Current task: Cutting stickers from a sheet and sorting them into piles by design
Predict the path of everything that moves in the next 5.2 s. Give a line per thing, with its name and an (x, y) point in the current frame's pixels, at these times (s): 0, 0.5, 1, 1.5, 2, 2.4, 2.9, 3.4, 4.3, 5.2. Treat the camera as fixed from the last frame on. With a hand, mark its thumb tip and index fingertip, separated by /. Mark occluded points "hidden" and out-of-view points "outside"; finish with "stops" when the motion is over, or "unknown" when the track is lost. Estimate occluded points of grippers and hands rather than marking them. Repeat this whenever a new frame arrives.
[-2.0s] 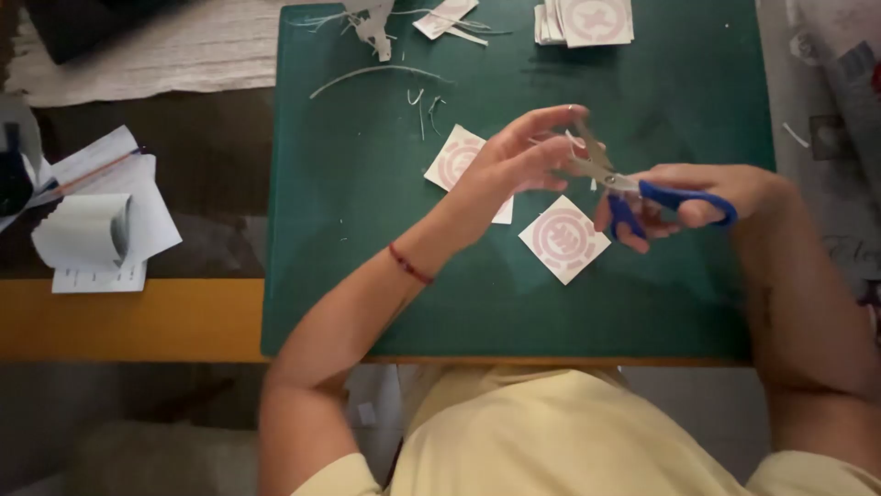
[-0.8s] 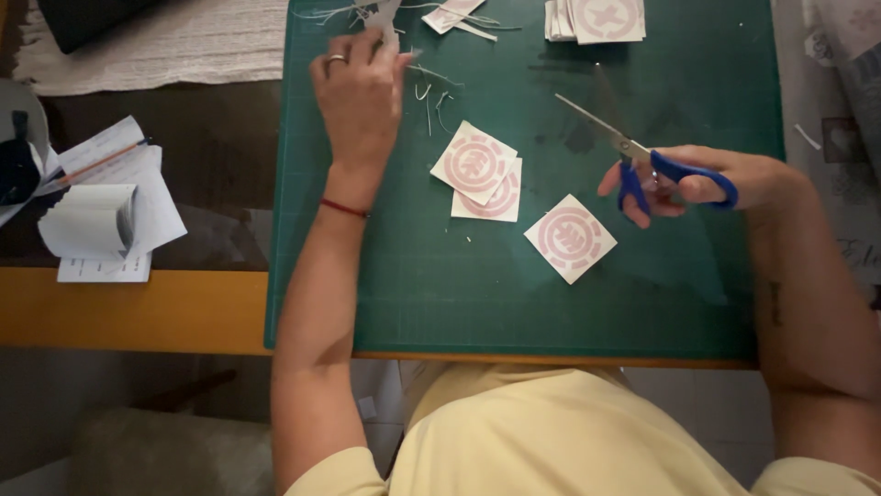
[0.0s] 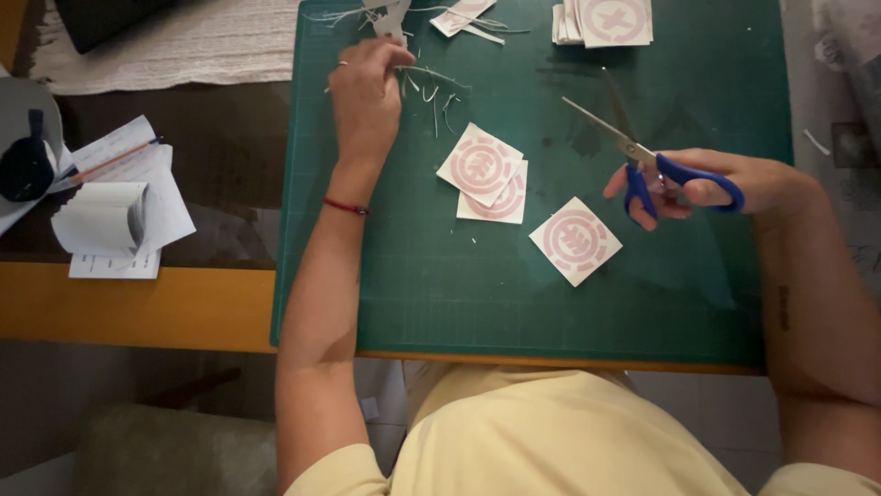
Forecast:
blue-handled scissors: (644, 156) (643, 157) (642, 161) (641, 161) (639, 161) (639, 162) (638, 164) (638, 163) (671, 123) (625, 156)
square sticker with pink tree logo: (479, 164) (479, 164) (479, 164) (479, 164) (479, 164) (479, 164) (479, 164) (484, 175) (558, 165) (532, 127)
left hand: (396, 70)/(413, 63) (410, 71)/(407, 45) (402, 56)/(397, 26) (403, 62)/(402, 50) (397, 78)/(403, 55) (387, 90)/(385, 52) (471, 156)/(475, 112) (468, 140)/(464, 130) (523, 117)/(525, 116) (513, 117)/(518, 125)
right hand: (684, 196)/(611, 197) (683, 198)/(610, 199) (681, 199)/(607, 200) (680, 199)/(608, 201) (679, 201)/(608, 201) (677, 202)/(607, 200) (679, 203)/(605, 200) (677, 203)/(603, 202) (598, 184)/(625, 119) (632, 210)/(619, 182)

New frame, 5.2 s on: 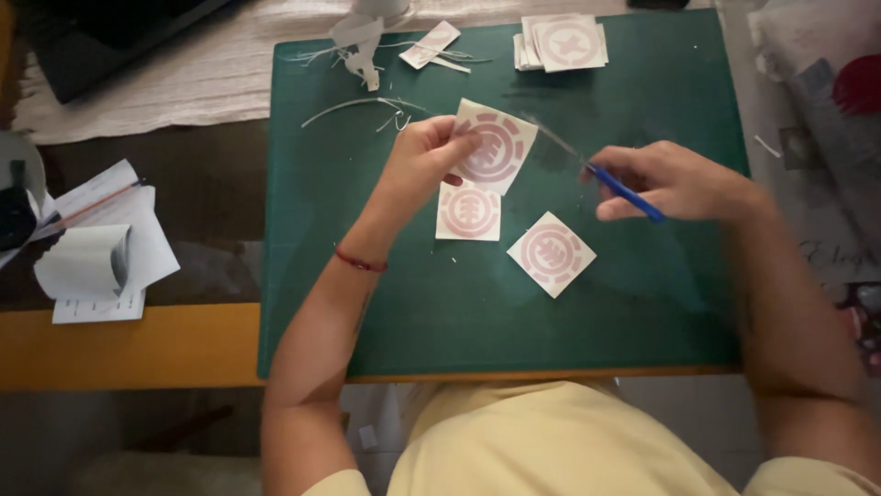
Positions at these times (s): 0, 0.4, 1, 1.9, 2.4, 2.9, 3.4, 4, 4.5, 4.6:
blue-handled scissors: (589, 167) (588, 173) (584, 174) (582, 177) (580, 178) (576, 185) (564, 171) (576, 153) (576, 152) (583, 146)
square sticker with pink tree logo: (491, 146) (499, 159) (506, 165) (518, 180) (520, 184) (526, 197) (514, 185) (472, 92) (478, 95) (482, 99)
thin white paper strip: hidden hidden hidden hidden hidden hidden hidden hidden (516, 126) (536, 110)
left hand: (479, 138)/(486, 145) (486, 150)/(494, 152) (493, 156)/(503, 153) (508, 163)/(517, 167) (510, 165)/(519, 173) (519, 180)/(527, 185) (509, 167)/(510, 169) (460, 106)/(455, 101) (450, 105)/(455, 109) (452, 105)/(458, 109)
right hand: (600, 218)/(588, 192) (606, 220)/(588, 201) (604, 220)/(586, 202) (601, 227)/(589, 206) (595, 224)/(589, 208) (593, 227)/(585, 212) (567, 210)/(580, 204) (575, 190)/(583, 201) (576, 186)/(579, 197) (577, 175)/(577, 190)

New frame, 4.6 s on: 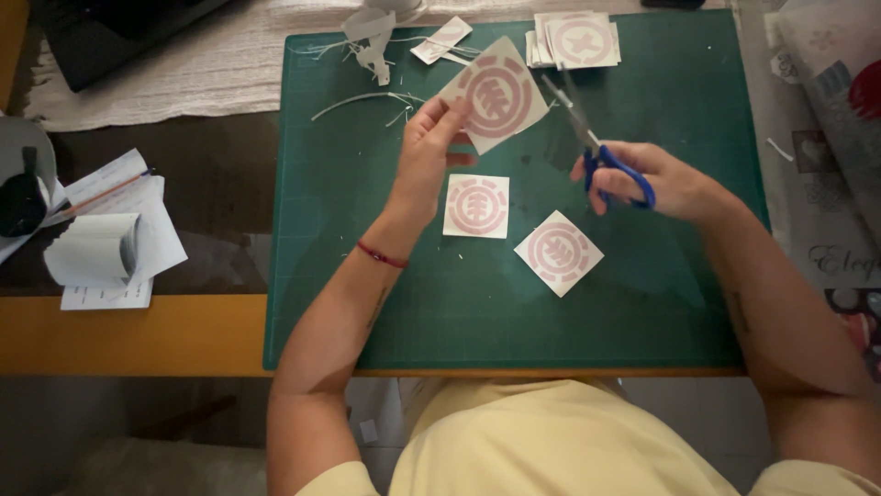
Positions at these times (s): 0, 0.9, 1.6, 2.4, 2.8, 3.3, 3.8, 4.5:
blue-handled scissors: (595, 145) (601, 135) (597, 139) (581, 177) (575, 188) (584, 176) (587, 170) (588, 165)
square sticker with pink tree logo: (494, 95) (570, 252) stops
thin white paper strip: (548, 107) (546, 110) (545, 113) (512, 155) (518, 162) hidden hidden (365, 111)
left hand: (464, 100)/(470, 105) (523, 231)/(547, 204) (513, 260)/(544, 232) (509, 141)/(507, 147) (528, 173)/(535, 156) (379, 107)/(395, 69) (410, 96)/(385, 95) (450, 158)/(450, 163)
right hand: (589, 174)/(588, 189) (602, 171)/(583, 174) (604, 175)/(580, 177) (608, 215)/(572, 222) (601, 225)/(565, 226) (609, 214)/(575, 219) (609, 211)/(575, 210) (604, 205)/(574, 204)

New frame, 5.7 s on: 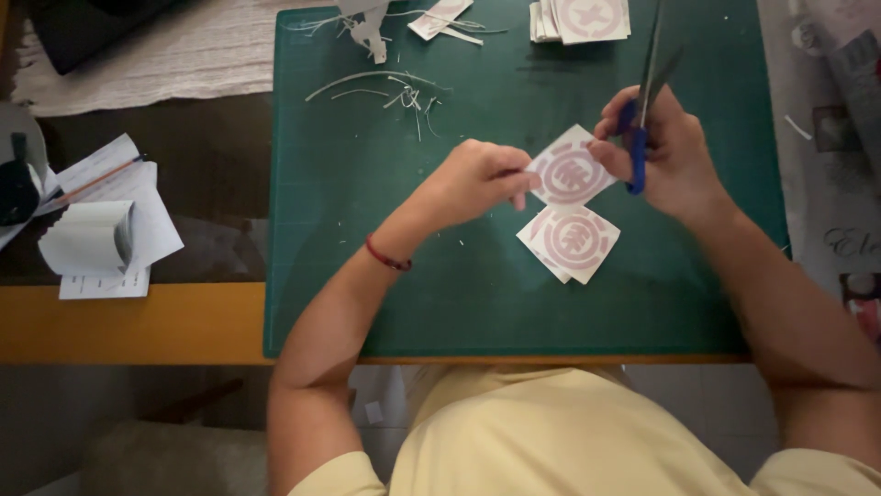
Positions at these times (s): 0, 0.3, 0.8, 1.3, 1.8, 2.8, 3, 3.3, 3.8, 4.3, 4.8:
blue-handled scissors: (640, 117) (671, 87) (673, 88) (663, 95) (632, 124) (403, 129) stops
square sticker with pink tree logo: (573, 171) (562, 129) (567, 131) (547, 99) (580, 238) (578, 237) (576, 223) (591, 224) (589, 256) (575, 247) (542, 163)
left hand: (537, 179)/(523, 198) (524, 146)/(524, 161) (525, 152)/(529, 167) (524, 139)/(529, 152) (544, 241)/(518, 229) (537, 216)/(533, 215) (541, 209)/(538, 216) (540, 207)/(541, 223) (530, 186)/(530, 200) (560, 224)/(551, 203) (543, 172)/(546, 150)
right hand: (589, 151)/(605, 112) (610, 126)/(628, 88) (614, 127)/(631, 92) (606, 131)/(623, 97) (597, 149)/(608, 99) (480, 126)/(440, 82) (582, 190)/(564, 162) (603, 191)/(592, 187) (584, 251)/(548, 206) (574, 230)/(576, 207) (569, 165)/(571, 136)

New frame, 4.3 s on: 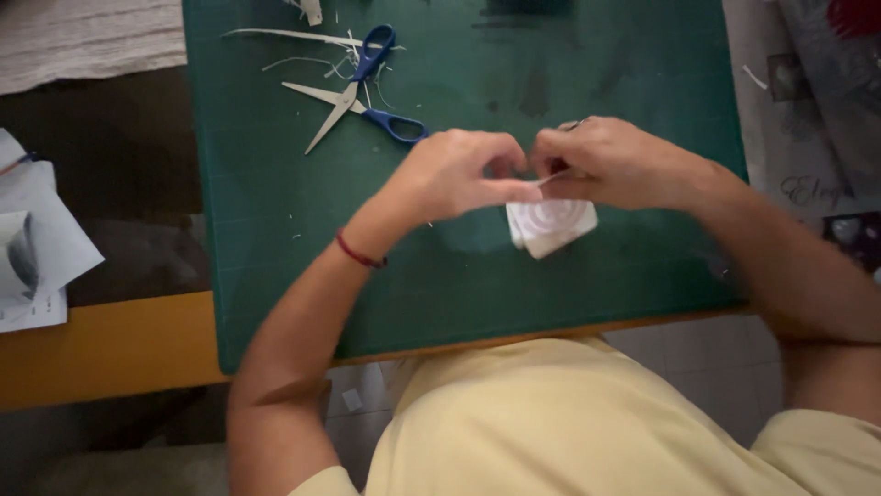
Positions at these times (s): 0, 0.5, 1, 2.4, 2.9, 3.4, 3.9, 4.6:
square sticker with pink tree logo: (553, 216) (510, 127) (506, 126) (530, 177) (519, 159) (525, 138) (537, 115) (536, 115)
left hand: (535, 192)/(523, 171) (511, 137)/(513, 113) (501, 145)/(508, 97) (533, 147)/(503, 173) (519, 129)/(494, 155) (502, 108)/(522, 66) (523, 161)/(524, 174) (518, 158)/(500, 197)
right hand: (548, 198)/(548, 172) (539, 127)/(540, 95) (527, 140)/(535, 130) (552, 156)/(582, 166) (563, 139)/(570, 159) (538, 179)/(539, 197) (543, 162)/(546, 182) (553, 159)/(561, 176)

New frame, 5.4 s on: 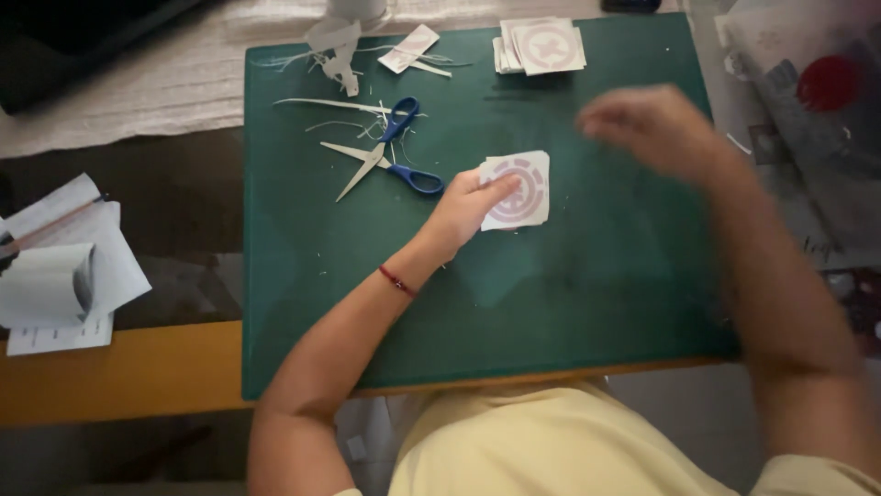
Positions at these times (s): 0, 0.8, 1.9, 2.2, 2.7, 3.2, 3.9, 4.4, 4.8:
stack of pink logo stickers: (538, 47) (532, 53) (558, 125) stops
square sticker with pink X logo: (549, 47) (542, 55) (571, 142) (575, 147) (533, 197) (509, 193) hidden hidden hidden
square sticker with pink X logo: hidden hidden hidden hidden (568, 131) (568, 138) (502, 175) (496, 182) (495, 179)
left hand: (517, 180)/(523, 184) (507, 174)/(518, 182) (513, 191)/(521, 178) (503, 190)/(508, 177) (492, 169)/(518, 177) (495, 192)/(499, 178) (464, 151)/(497, 161) (487, 177)/(492, 162) (486, 175)/(493, 161)
right hand: (597, 133)/(578, 122) (531, 59)/(524, 27) (578, 160)/(567, 111) (584, 146)/(586, 115) (545, 175)/(540, 164) (576, 185)/(561, 121) (530, 194)/(508, 172) (572, 176)/(566, 108) (566, 157)/(564, 129)

